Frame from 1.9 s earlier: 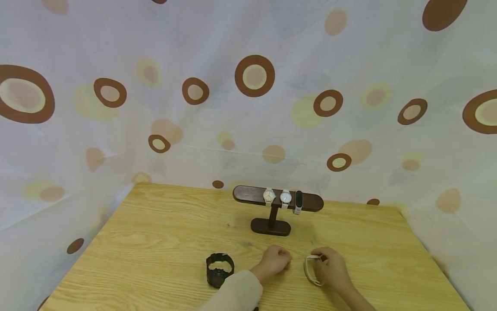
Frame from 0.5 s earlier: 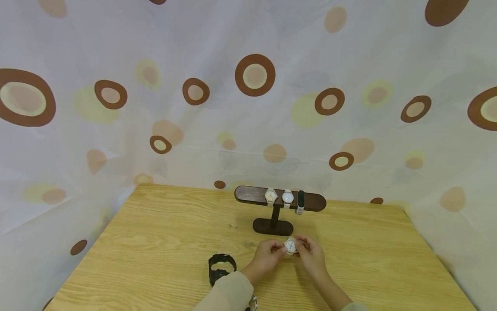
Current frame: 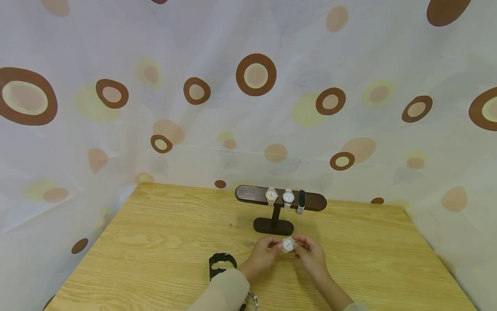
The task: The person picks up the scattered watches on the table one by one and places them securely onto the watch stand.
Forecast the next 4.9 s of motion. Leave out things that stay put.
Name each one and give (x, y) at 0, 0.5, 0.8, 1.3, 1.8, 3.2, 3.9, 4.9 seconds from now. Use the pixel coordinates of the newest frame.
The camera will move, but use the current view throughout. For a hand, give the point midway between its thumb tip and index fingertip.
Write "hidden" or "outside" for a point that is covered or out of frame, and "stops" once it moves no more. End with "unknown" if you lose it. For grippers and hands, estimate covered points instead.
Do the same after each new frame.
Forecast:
white-faced watch with pale strap: (288, 245) (286, 251) (285, 258) (278, 261) (283, 249) (266, 239) (251, 225) (232, 212)
left hand: (288, 242) (286, 244) (285, 248) (284, 244) (287, 244) (273, 237) (259, 224) (241, 210)
right hand: (297, 237) (294, 240) (290, 246) (287, 251) (291, 242) (304, 234) (321, 222) (313, 201)

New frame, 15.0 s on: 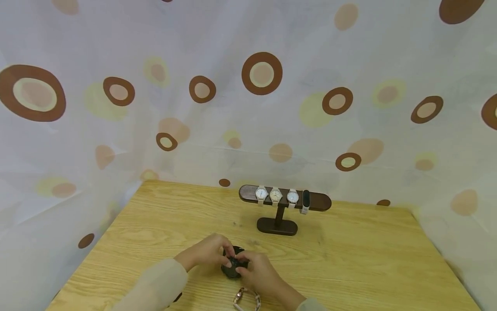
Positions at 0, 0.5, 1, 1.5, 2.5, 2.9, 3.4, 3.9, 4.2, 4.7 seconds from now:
black sports watch: (235, 263) (248, 247) (254, 244) (257, 243) (265, 252) (271, 252) (274, 251) (284, 250) (291, 250) (305, 248)
left hand: (240, 258) (254, 236) (262, 240) (264, 240) (272, 248) (278, 249) (280, 247) (266, 228) (255, 219) (247, 202)
right hand: (240, 260) (259, 245) (267, 240) (268, 241) (273, 250) (276, 248) (279, 247) (289, 247) (295, 247) (309, 246)

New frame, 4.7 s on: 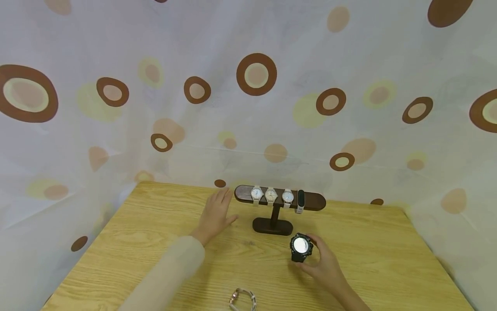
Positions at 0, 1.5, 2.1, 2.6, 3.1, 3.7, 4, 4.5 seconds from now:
black sports watch: (301, 247) (323, 230) (328, 207) (323, 204) (319, 203) (316, 202) stops
left hand: (242, 203) (254, 193) stops
right hand: (305, 245) (326, 229) (329, 208) (325, 204) (322, 203) (320, 201) stops

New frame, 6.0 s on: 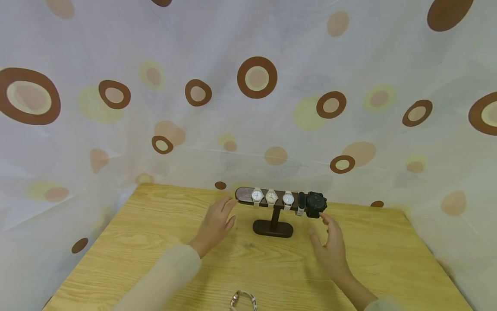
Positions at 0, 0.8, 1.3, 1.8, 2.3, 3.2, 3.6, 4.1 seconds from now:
rose gold metal bracelet watch: (243, 301) (243, 301) (241, 301) (252, 289) (258, 278) (262, 263) stops

